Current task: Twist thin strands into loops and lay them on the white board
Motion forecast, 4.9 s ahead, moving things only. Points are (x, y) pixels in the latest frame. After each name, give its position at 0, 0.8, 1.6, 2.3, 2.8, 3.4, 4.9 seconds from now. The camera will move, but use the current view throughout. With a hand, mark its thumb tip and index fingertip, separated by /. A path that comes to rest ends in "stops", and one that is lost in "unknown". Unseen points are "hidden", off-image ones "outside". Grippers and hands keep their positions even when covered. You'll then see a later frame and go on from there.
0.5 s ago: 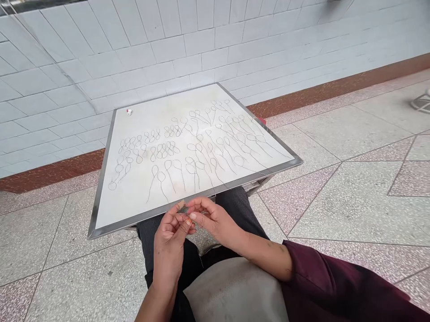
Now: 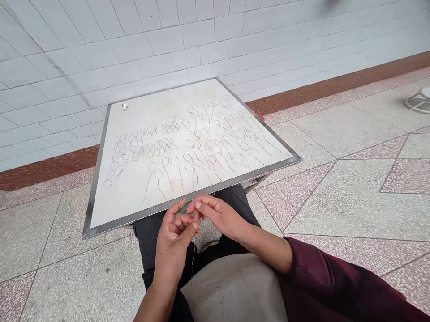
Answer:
thin wire strand with loop: (194, 224) (195, 221) (198, 223) (198, 221) (198, 220) (195, 218) (167, 222)
left hand: (196, 220)/(186, 202) (198, 221)/(190, 201) (202, 227)/(193, 203) (199, 223)/(189, 204) (199, 223)/(186, 205) (192, 219)/(182, 207) (161, 208)/(149, 203)
right hand: (193, 203)/(189, 215) (193, 205)/(191, 215) (195, 207)/(192, 212) (194, 207)/(193, 213) (201, 200)/(200, 210) (200, 197)/(199, 208) (179, 257)/(181, 260)

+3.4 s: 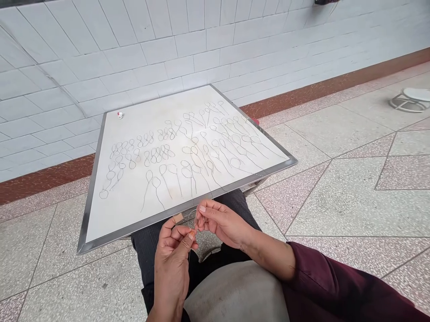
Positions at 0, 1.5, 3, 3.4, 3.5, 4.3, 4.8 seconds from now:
thin wire strand with loop: (195, 228) (167, 233) (136, 188) stops
thin wire strand with loop: (106, 191) (106, 191) (106, 191) (106, 191) (106, 191) (77, 210) (150, 231)
left hand: (192, 229)/(182, 217) (160, 219)/(147, 214) (131, 184)/(127, 182) (90, 205)/(83, 205) (92, 203)/(84, 203) (79, 206)/(70, 206) (138, 229)/(128, 214)
right hand: (199, 206)/(199, 217) (180, 270)/(182, 273) (218, 228)/(217, 233) (218, 229)/(215, 234) (218, 229)/(215, 234) (217, 230)/(215, 234) (173, 220)/(172, 214)

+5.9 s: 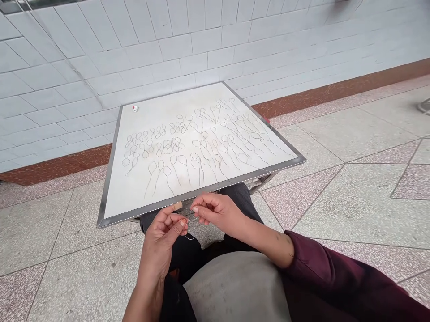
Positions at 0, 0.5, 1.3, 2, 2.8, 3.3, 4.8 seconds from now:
thin wire strand with loop: (189, 223) (193, 219) (195, 220) (188, 217) (181, 214) (183, 215) (175, 214)
left hand: (186, 217)/(180, 205) (192, 220)/(189, 206) (198, 223)/(192, 208) (190, 221)/(184, 206) (173, 212)/(161, 205) (175, 210)/(163, 201) (166, 207)/(153, 202)
right hand: (193, 210)/(193, 212) (193, 209)/(194, 208) (194, 211)/(194, 210) (198, 215)/(186, 214) (202, 214)/(201, 207) (199, 216)/(191, 215) (219, 211)/(210, 206)

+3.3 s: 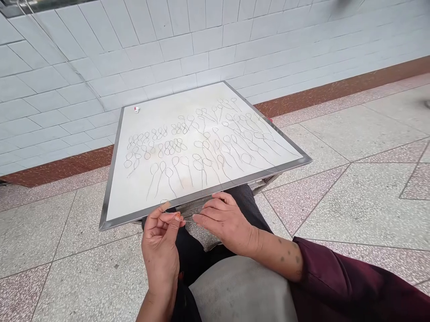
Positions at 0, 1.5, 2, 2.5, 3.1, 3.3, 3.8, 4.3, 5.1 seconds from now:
thin wire strand with loop: (186, 219) (178, 217) (189, 215) (195, 216) (205, 222) (207, 224) (205, 218) (203, 232) (211, 232)
left hand: (178, 213)/(166, 204) (168, 211)/(155, 205) (187, 211)/(174, 204) (195, 215)/(184, 204) (203, 218)/(194, 205) (205, 219)/(196, 205) (203, 216)/(191, 205) (206, 219)/(196, 207) (210, 222)/(201, 208)
right hand: (203, 220)/(194, 219) (223, 214)/(214, 209) (192, 222)/(194, 225) (197, 218)/(195, 212) (200, 215)/(200, 214) (200, 214)/(202, 212) (200, 208)/(203, 209) (207, 214)/(201, 214) (205, 219)/(206, 221)

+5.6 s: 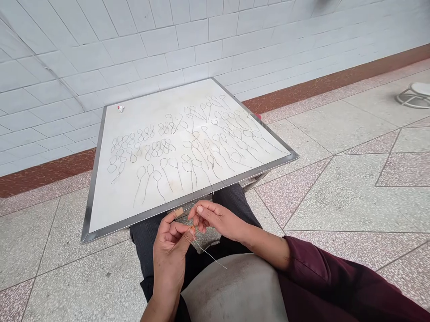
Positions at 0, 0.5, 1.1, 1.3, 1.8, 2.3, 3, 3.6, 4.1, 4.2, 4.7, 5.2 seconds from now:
thin wire strand with loop: (195, 237) (195, 230) (190, 225) (189, 224) (191, 222) (191, 228) (195, 231) stops
right hand: (196, 209)/(190, 221) (191, 220)/(192, 222) (188, 229)/(189, 225) (188, 226)/(189, 225) (191, 221)/(194, 223) (189, 235)/(197, 235) (192, 236)/(200, 237) (194, 237)/(199, 239) (195, 233)/(198, 235) (196, 232)/(199, 234) (196, 222)/(197, 224) (194, 224)/(198, 224)

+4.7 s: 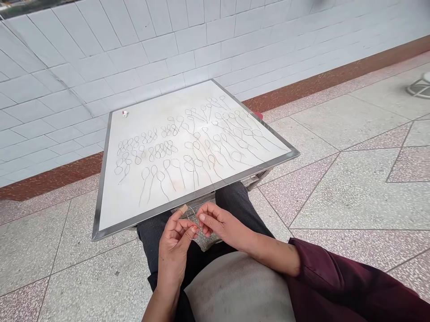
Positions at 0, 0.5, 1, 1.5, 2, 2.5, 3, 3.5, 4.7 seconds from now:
thin wire strand with loop: (197, 224) (196, 225) (199, 226) (196, 236) (195, 237) (192, 234) (191, 236) (194, 238) (187, 232)
left hand: (195, 224)/(186, 208) (192, 225)/(184, 208) (196, 227)/(184, 209) (196, 225)/(187, 210) (197, 226)/(190, 212) (196, 222)/(191, 211) (196, 224)/(192, 213) (198, 225)/(194, 215) (183, 223)/(172, 209)
right hand: (197, 217)/(199, 219) (195, 219)/(200, 220) (197, 218)/(202, 219) (197, 226)/(199, 228) (195, 230)/(202, 230) (195, 225)/(199, 226) (194, 229)/(198, 228) (195, 224)/(200, 228) (184, 219)/(185, 213)

